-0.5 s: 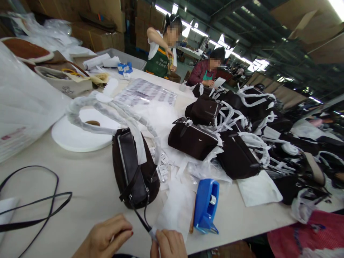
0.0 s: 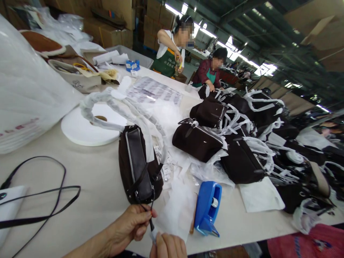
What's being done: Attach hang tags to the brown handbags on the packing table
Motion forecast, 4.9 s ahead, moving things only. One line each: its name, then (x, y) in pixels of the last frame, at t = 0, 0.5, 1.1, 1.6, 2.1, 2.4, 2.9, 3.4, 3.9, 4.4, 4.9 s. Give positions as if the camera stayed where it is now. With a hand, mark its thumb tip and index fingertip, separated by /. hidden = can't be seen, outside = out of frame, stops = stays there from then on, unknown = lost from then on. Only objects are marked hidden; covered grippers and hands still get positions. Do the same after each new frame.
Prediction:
brown handbag with wrapped handles: (139, 165) (138, 164) (138, 164) (138, 164) (138, 164) (138, 164) (138, 165) (137, 167) (137, 168) (135, 169) (133, 170)
small translucent white sleeve: hidden (154, 240) (153, 232) (150, 226) (149, 224) (149, 224) (150, 225) (151, 224) (150, 226) (154, 225) (150, 230)
left hand: (156, 212)/(155, 217) (156, 212)/(153, 219) (150, 216)/(152, 216) (141, 204)/(141, 208) (148, 207)/(145, 220) (150, 205)/(147, 215) (150, 204)/(148, 219) (150, 206)/(150, 217) (152, 205)/(153, 212) (150, 209)/(152, 214) (150, 207)/(151, 214)

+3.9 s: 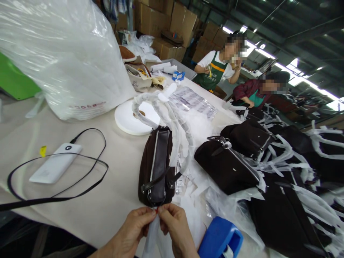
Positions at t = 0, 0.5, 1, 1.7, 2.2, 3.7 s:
brown handbag with wrapped handles: (157, 166) (156, 167) (153, 167) (152, 166) (151, 168) (163, 172)
small translucent white sleeve: (153, 233) (157, 235) (151, 237) (149, 225) (143, 229) (141, 238)
left hand: (161, 211)/(159, 219) (158, 215)/(157, 221) (159, 213)/(156, 220) (154, 211)/(153, 218) (150, 221)/(149, 222) (153, 220)/(153, 223)
right hand: (159, 207)/(159, 216) (159, 210)/(158, 217) (159, 212)/(159, 217) (157, 211)/(157, 216) (153, 216)/(158, 219) outside

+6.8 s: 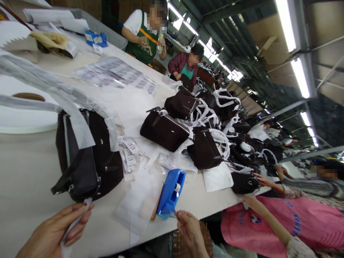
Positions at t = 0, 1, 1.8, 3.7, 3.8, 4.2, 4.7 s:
brown handbag with wrapped handles: (88, 156) (87, 154) (89, 153) (85, 157) (80, 158) (71, 164) (64, 169)
small translucent white sleeve: (73, 224) (73, 224) (74, 221) (79, 224) (78, 225) (85, 209) (84, 210)
left hand: (92, 210)/(89, 209) (92, 205)/(91, 208) (94, 207)/(90, 207) (92, 201)/(93, 210) (90, 202)/(92, 212) (82, 208)/(93, 212) (81, 207)/(94, 210)
right hand: (177, 213)/(179, 214) (174, 211)/(176, 204) (172, 221)/(171, 225) unknown

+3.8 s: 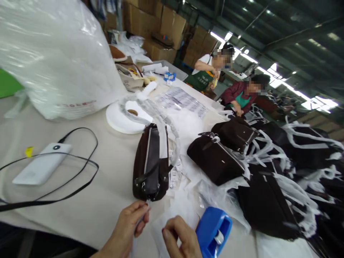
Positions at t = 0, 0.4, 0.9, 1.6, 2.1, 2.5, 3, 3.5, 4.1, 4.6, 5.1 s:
brown handbag with wrapped handles: (152, 162) (147, 165) (143, 166) (141, 167) (143, 167) (144, 168) (144, 168) (146, 168) (150, 165) (149, 165) (147, 166)
small translucent white sleeve: (140, 221) (146, 209) (145, 208) (143, 210) (146, 209) (146, 210) (141, 221) (134, 236) (133, 237) (142, 231) (141, 231)
left hand: (151, 204)/(148, 214) (146, 206)/(149, 214) (146, 206)/(150, 213) (147, 205)/(151, 213) (148, 205)/(152, 213) (147, 210)/(151, 213) (143, 212)/(146, 199) (144, 214)/(146, 213) (146, 215)/(145, 214) (149, 213)/(149, 212) (148, 212)/(148, 209)

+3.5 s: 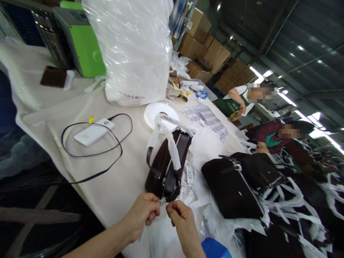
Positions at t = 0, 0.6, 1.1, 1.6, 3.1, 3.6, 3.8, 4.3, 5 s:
brown handbag with wrapped handles: (169, 165) (171, 164) (169, 164) (168, 165) (168, 166) (185, 161) (191, 155) (176, 148) (151, 151)
small translucent white sleeve: (148, 221) (147, 221) (153, 221) (152, 220) hidden (187, 188) (193, 181) hidden hidden
left hand: (160, 205)/(160, 205) (161, 207)/(160, 206) (162, 207)/(163, 205) (165, 204)/(163, 203) (159, 121)/(163, 122) (211, 89)/(219, 98) (240, 90)/(245, 97) (236, 100)/(222, 107) (172, 95)/(177, 87)
right hand: (169, 207)/(166, 211) (169, 204)/(166, 209) (159, 198)/(155, 205) (159, 205)/(154, 208) unknown

